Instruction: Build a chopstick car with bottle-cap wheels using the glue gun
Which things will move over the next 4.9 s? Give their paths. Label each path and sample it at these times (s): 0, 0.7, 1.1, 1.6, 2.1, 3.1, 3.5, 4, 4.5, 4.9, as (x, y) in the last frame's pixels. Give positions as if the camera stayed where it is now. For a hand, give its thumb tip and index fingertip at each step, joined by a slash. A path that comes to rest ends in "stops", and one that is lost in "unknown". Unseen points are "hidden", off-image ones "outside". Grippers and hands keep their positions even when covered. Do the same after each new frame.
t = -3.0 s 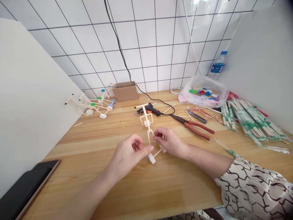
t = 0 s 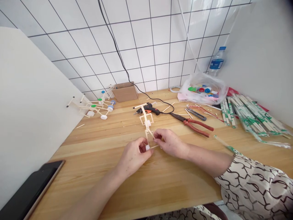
chopstick car frame with white bottle-cap wheels: (148, 129) (148, 128) (147, 128) (147, 129) (147, 129) (148, 127) (151, 126) (151, 127) (152, 128) (155, 128)
left hand: (152, 150)/(149, 151) (151, 150)/(148, 150) (152, 151)/(149, 151) (151, 149)/(149, 150) (154, 148)/(149, 150) (151, 141)/(150, 147) (152, 141)/(150, 146) (154, 145)/(153, 149) (156, 144)/(156, 150) (158, 144)/(158, 150)
right hand: (156, 140)/(155, 142) (155, 140)/(155, 142) (157, 142)/(156, 144) (157, 145)/(156, 145) (156, 147)/(157, 146) (156, 146)/(155, 147) (158, 147)/(154, 146) (157, 145)/(154, 145) (159, 144)/(156, 143) (162, 145)/(158, 141)

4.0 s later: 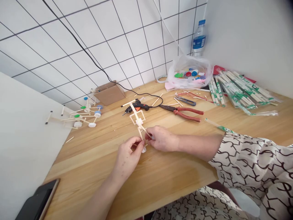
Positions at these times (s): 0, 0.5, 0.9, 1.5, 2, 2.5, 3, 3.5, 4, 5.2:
right hand: (150, 141)/(147, 141) (151, 139)/(148, 139) (154, 140)/(150, 137) (150, 133)/(149, 136) (150, 131)/(149, 135) (152, 130)/(149, 134) (151, 131)/(149, 134) (152, 132)/(151, 136) (152, 132)/(153, 136) (155, 134)/(157, 137)

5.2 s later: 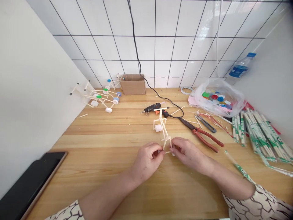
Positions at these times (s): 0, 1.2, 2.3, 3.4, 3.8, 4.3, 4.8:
left hand: (163, 152)/(164, 157) (168, 137)/(171, 138) (170, 138)/(173, 139) (170, 148)/(169, 151) (173, 147)/(174, 147) (175, 148)/(173, 147) (173, 146)/(173, 149)

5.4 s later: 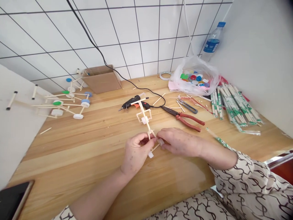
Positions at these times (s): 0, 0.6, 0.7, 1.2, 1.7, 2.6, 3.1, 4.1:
red-handled pliers: (179, 116) (179, 116) (179, 116) (179, 116) (179, 116) (194, 121) (175, 153) (171, 150)
right hand: (164, 144)/(163, 146) (164, 143)/(163, 145) (164, 142)/(163, 145) (164, 143)/(162, 144) (177, 127)/(174, 121) (196, 125)/(191, 119) (187, 155)/(174, 155) (180, 153)/(171, 146)

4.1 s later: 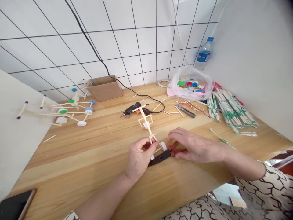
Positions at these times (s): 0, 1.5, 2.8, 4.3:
left hand: (156, 143)/(157, 145) (155, 158)/(155, 150) (153, 152)/(154, 156) (152, 149)/(152, 148)
right hand: (180, 156)/(171, 148) (161, 146)/(163, 148) (161, 145)/(163, 148) (162, 130)/(160, 129)

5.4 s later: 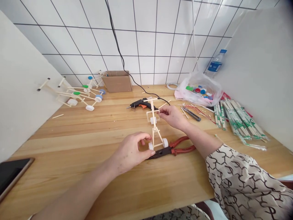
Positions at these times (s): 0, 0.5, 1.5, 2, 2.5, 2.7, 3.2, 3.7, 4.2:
left hand: (153, 151)/(153, 143) (154, 144)/(154, 147) (155, 141)/(155, 144) (155, 141)/(154, 145) (157, 147)/(154, 147) (156, 146)/(154, 149) (157, 145)/(155, 151) (157, 132)/(156, 129) (163, 127)/(162, 127)
right hand: (159, 114)/(157, 117) (167, 120)/(164, 119) (162, 139)/(163, 143) (163, 139)/(165, 143) (164, 139)/(166, 144) (164, 140)/(166, 144) (161, 141)/(165, 144) (162, 141)/(165, 143) (162, 140)/(168, 143)

